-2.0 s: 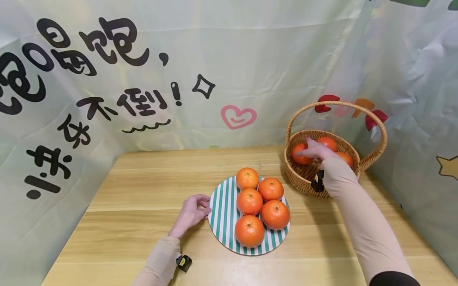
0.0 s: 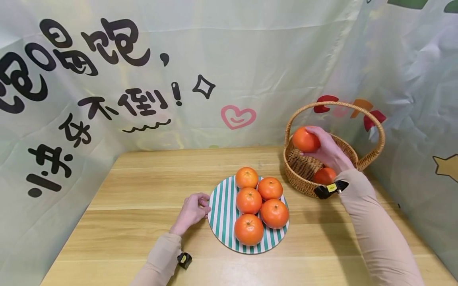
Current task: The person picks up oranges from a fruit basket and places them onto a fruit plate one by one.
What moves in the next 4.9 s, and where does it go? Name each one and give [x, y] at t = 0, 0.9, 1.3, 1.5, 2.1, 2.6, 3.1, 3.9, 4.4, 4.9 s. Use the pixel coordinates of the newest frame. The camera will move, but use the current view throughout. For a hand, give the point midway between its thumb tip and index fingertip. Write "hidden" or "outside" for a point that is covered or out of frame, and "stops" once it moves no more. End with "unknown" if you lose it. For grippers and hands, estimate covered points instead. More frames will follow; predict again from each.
orange: hidden [290, 140] [273, 147] [262, 151] [239, 160] [230, 174] [227, 180] [224, 188] stops

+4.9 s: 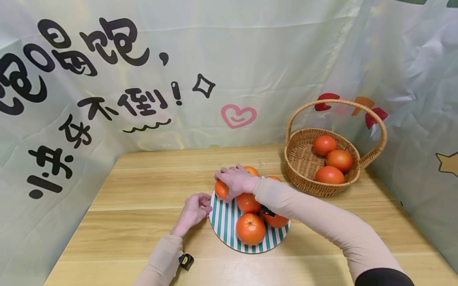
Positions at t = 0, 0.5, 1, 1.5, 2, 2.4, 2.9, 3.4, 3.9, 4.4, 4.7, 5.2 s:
orange: [330, 176] [330, 176] [330, 176] [330, 176] [330, 176] [330, 176] [330, 176] [330, 176] [329, 175] [329, 175] [327, 172] [324, 166]
right hand: [223, 190] [222, 191] [220, 189] [220, 176] [239, 163] [278, 157] [326, 160] [324, 169] [324, 175] [323, 175] [321, 169] [322, 156]

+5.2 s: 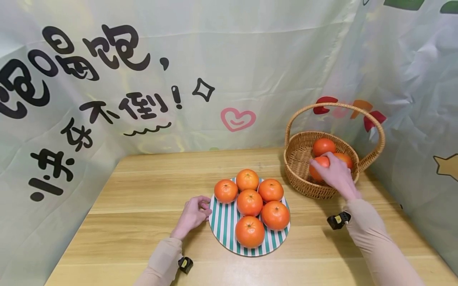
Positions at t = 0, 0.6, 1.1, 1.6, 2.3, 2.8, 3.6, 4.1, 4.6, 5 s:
orange: [323, 168] [317, 160] [310, 154] [297, 158] [271, 169] [257, 179] [243, 187] [234, 193] [226, 199] [223, 205]
right hand: [321, 159] [324, 150] [317, 149] [302, 157] [277, 158] [258, 172] [240, 188] [230, 195] [222, 203] [219, 211]

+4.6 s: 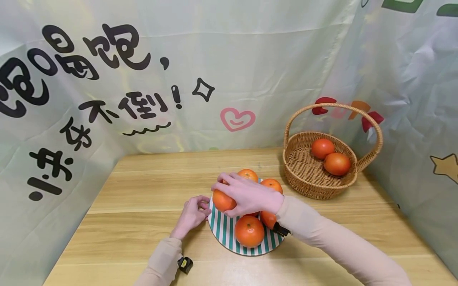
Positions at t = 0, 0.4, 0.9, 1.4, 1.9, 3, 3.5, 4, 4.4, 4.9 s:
orange: [226, 199] [223, 205] [223, 208] [223, 211] [224, 212] stops
right hand: [222, 203] [219, 210] [218, 213] [219, 217] [220, 219] [219, 222] [220, 223] [220, 219] [242, 185] [285, 157]

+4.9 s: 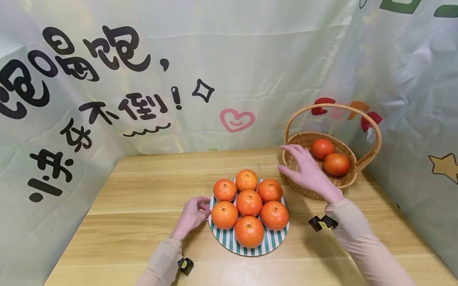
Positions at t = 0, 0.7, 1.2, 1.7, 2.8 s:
orange: [336, 164] [336, 164] [336, 164] [330, 168] [315, 153]
right hand: [284, 158] [328, 154] [334, 164] [329, 171] [314, 153]

